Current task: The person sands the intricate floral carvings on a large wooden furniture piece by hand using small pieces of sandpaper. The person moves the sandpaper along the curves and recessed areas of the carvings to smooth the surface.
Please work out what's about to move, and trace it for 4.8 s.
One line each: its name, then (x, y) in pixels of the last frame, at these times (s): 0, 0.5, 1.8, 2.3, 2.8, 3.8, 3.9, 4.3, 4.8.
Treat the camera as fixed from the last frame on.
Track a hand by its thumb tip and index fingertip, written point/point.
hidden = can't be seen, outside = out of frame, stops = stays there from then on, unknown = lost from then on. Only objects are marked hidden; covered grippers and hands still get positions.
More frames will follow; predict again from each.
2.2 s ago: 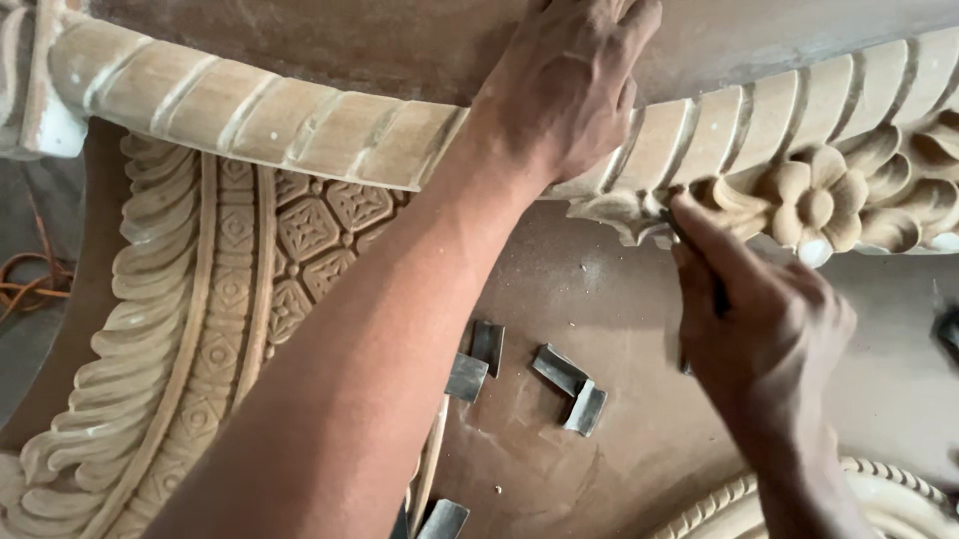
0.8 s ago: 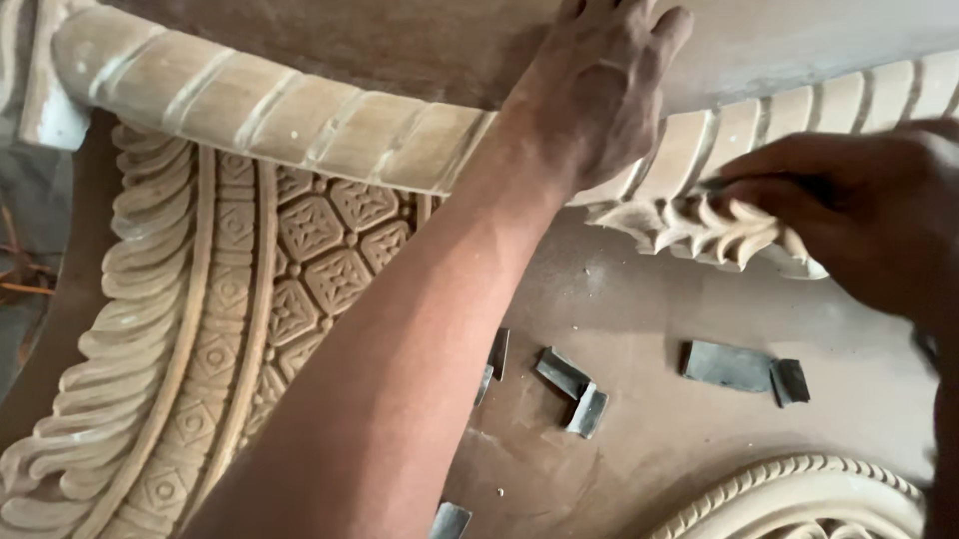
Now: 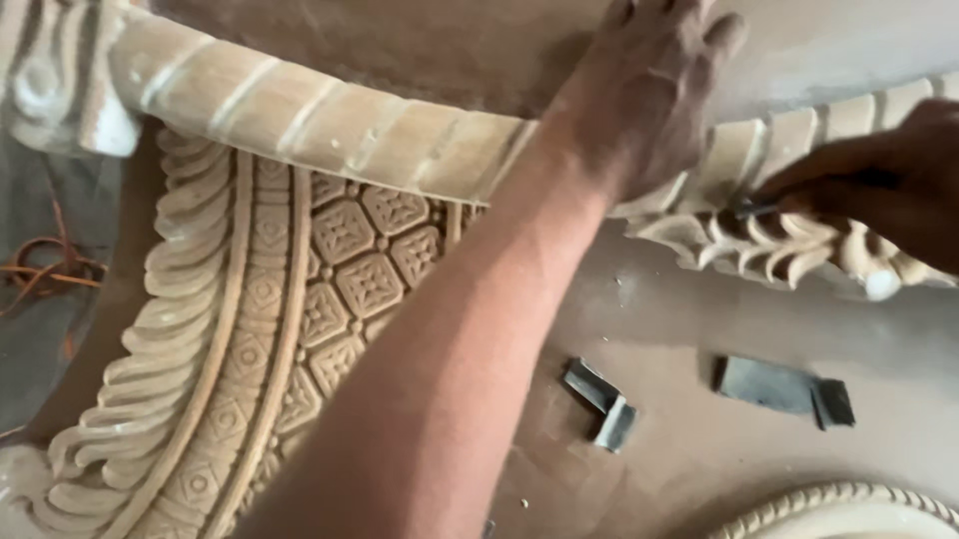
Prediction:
folded dark sandpaper piece: (761, 205) (758, 202) (756, 227) (834, 209) (823, 229) (801, 269) (835, 293) (813, 260) (785, 255)
left hand: (686, 52)/outside (620, 82)/(698, 23) (666, 86)/(724, 26) (679, 78)/(732, 12) unknown
right hand: (780, 214)/(749, 210) (801, 217)/(772, 211) (775, 230)/(776, 214) (765, 193)/(793, 196) (819, 205)/(833, 196) (781, 235)/(797, 263) (809, 250)/(821, 266) (760, 219)/(789, 236) (754, 214)/(766, 232)

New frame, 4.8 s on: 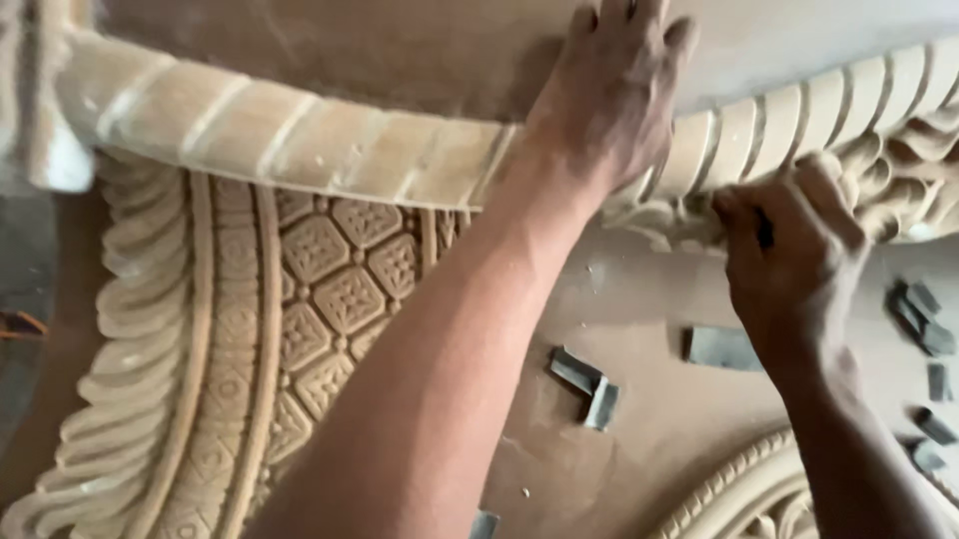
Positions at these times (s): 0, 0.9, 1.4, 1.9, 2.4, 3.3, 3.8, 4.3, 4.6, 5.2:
folded dark sandpaper piece: (761, 228) (767, 209) (770, 217) (849, 261) (842, 232) (840, 217) (839, 208) (803, 245) (771, 241) (728, 225)
left hand: (634, 64)/(679, 9) (644, 58)/(686, 2) (633, 57)/(669, 11) (631, 75)/(653, 27) (625, 87)/(644, 44) (631, 77)/(641, 41) (634, 80)/(646, 37) (631, 56)/(634, 38) (638, 64)/(639, 36) (630, 69)/(634, 38)
right hand: (730, 193)/(743, 208) (745, 185)/(758, 206) (752, 191)/(764, 197) (788, 223)/(795, 224) (769, 211)/(766, 199) (714, 194)/(724, 201) (782, 204)/(789, 189) (767, 246)/(796, 226) (766, 249)/(779, 239) (733, 218)/(736, 192)

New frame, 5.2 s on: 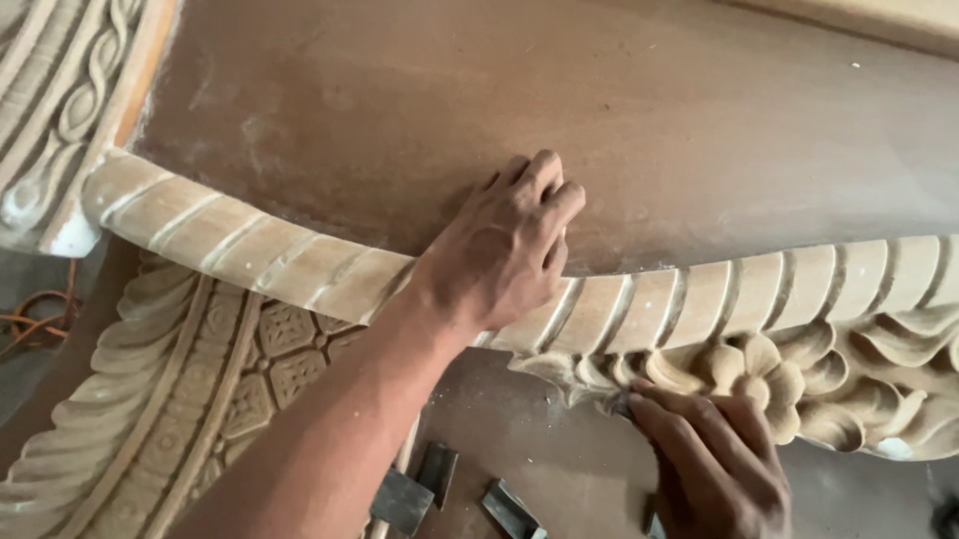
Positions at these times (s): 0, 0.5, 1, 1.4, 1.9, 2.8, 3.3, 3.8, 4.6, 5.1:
folded dark sandpaper piece: (622, 404) (613, 370) (594, 392) (592, 413) (632, 396) (645, 411) (624, 386) (627, 376) (656, 391) (637, 362)
left hand: (554, 228)/(566, 201) (547, 224)/(561, 204) (543, 221)/(560, 204) (544, 222)/(561, 200) (543, 217)/(559, 203) (548, 226)/(564, 201) (546, 227)/(560, 206) (551, 229)/(564, 208) (553, 279)/(587, 260) (566, 278)/(572, 250)
right hand: (634, 398)/(631, 371) (622, 389)/(620, 372) (619, 391)/(610, 379) (620, 401)/(601, 387) (646, 407)/(631, 399) (660, 406)/(655, 399) (646, 395)/(635, 389) (648, 391)/(637, 387) (661, 383)/(655, 376) (657, 383)/(643, 366)

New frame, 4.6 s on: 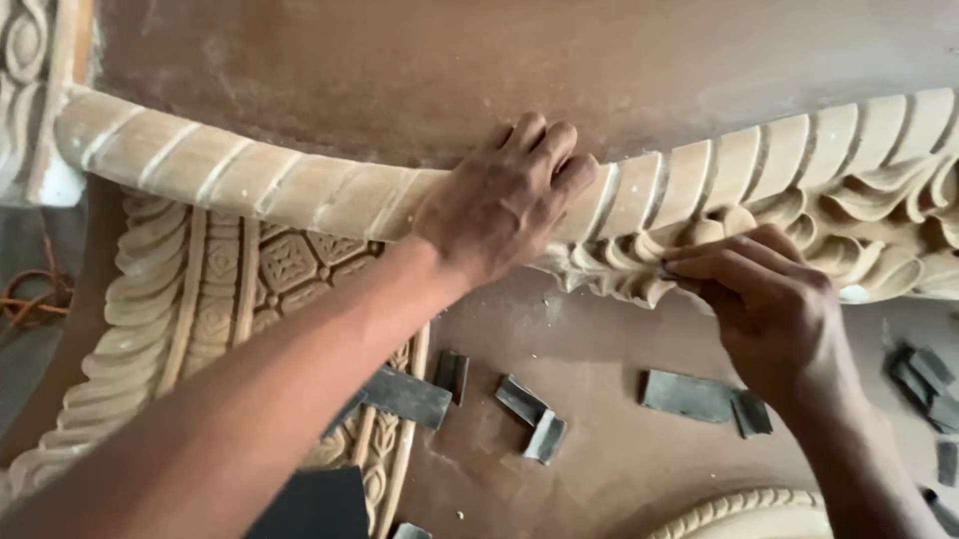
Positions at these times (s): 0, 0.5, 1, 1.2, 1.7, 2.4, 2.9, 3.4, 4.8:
folded dark sandpaper piece: (670, 273) (649, 248) (660, 291) (687, 267) (691, 285) (684, 291) (693, 281) (647, 287) (684, 322)
left hand: (553, 181)/(585, 156) (566, 178)/(568, 148) (568, 178)/(568, 151) (569, 180)/(567, 155) (568, 173)/(565, 146) (567, 175)/(565, 152) (569, 174)/(564, 152) (570, 172)/(560, 152) (563, 176)/(551, 150)
right hand: (674, 265)/(667, 258) (670, 266)/(655, 250) (693, 268)/(683, 270) (711, 267)/(713, 263) (706, 283)/(704, 284) (703, 282)/(697, 291) (700, 287)/(693, 290) (660, 278)/(651, 285) (674, 298)/(680, 288)

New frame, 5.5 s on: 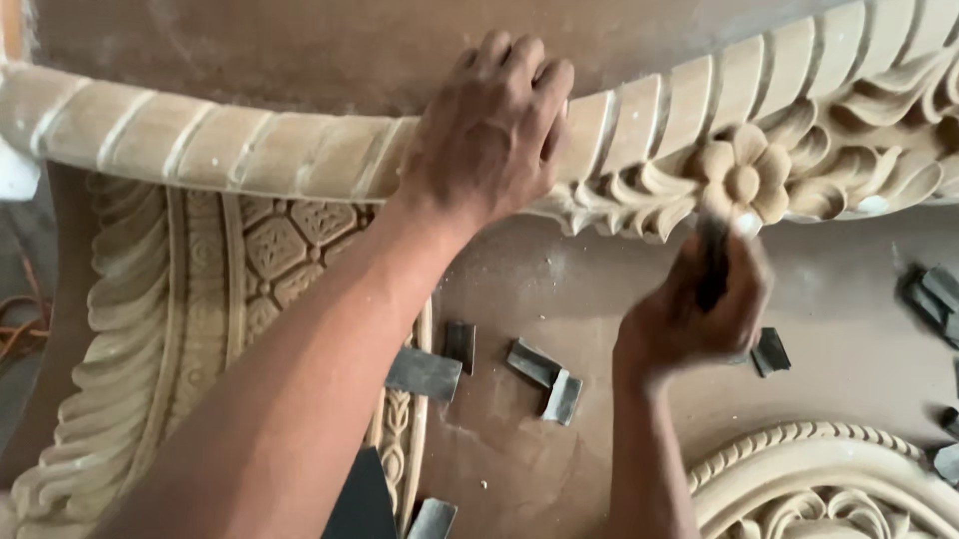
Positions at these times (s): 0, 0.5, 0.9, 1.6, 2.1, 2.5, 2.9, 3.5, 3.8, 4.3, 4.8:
folded dark sandpaper piece: (710, 262) (693, 250) (686, 261) (675, 273) (683, 254) (666, 228) (667, 245) (672, 226) (662, 227) (723, 238) (692, 228)
right hand: (697, 239)/(716, 236) (688, 239)/(706, 234) (687, 247)/(701, 241) (675, 264)/(686, 244) (688, 258)/(699, 235) (671, 241)/(674, 221) (673, 258)/(679, 236) (683, 235)/(680, 213) (676, 246)/(667, 224) (729, 297)/(724, 283) (638, 250)/(683, 242)

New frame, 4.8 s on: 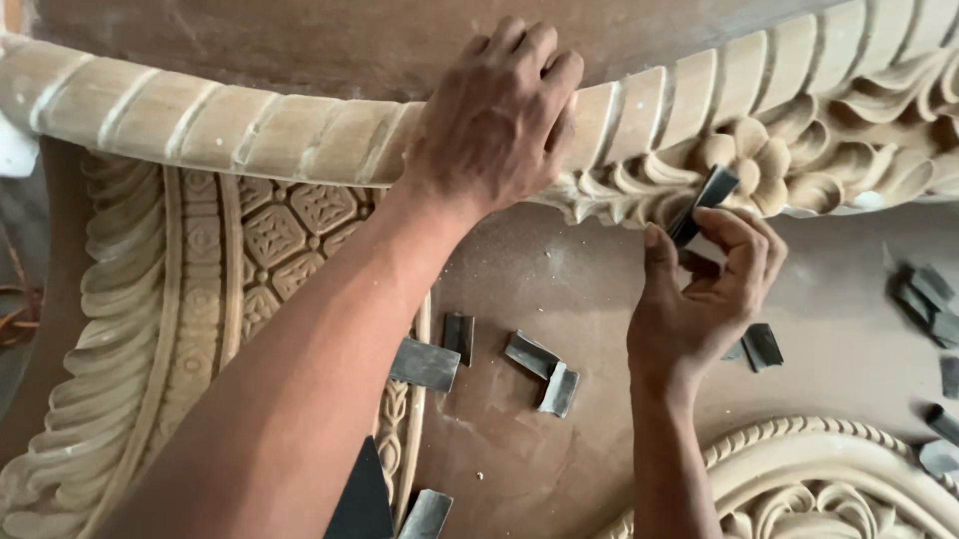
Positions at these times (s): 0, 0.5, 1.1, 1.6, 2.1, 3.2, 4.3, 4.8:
folded dark sandpaper piece: (703, 207) (729, 311) (707, 378) (736, 388) (699, 328) (681, 254) (644, 244) (635, 221)
left hand: (570, 97)/(558, 69) (641, 240)/(656, 193) (645, 219)/(648, 191) (613, 251)/(643, 231) (652, 236)/(664, 212) (655, 139)/(696, 113) (613, 59)/(657, 28) (651, 62)/(643, 62)
right hand: (649, 229)/(694, 221) (722, 334)/(750, 312) (713, 398)/(723, 377) (737, 395)/(745, 381) (703, 336)/(709, 339) (658, 239)/(698, 224) (648, 224)/(647, 225) (642, 209)/(640, 206)

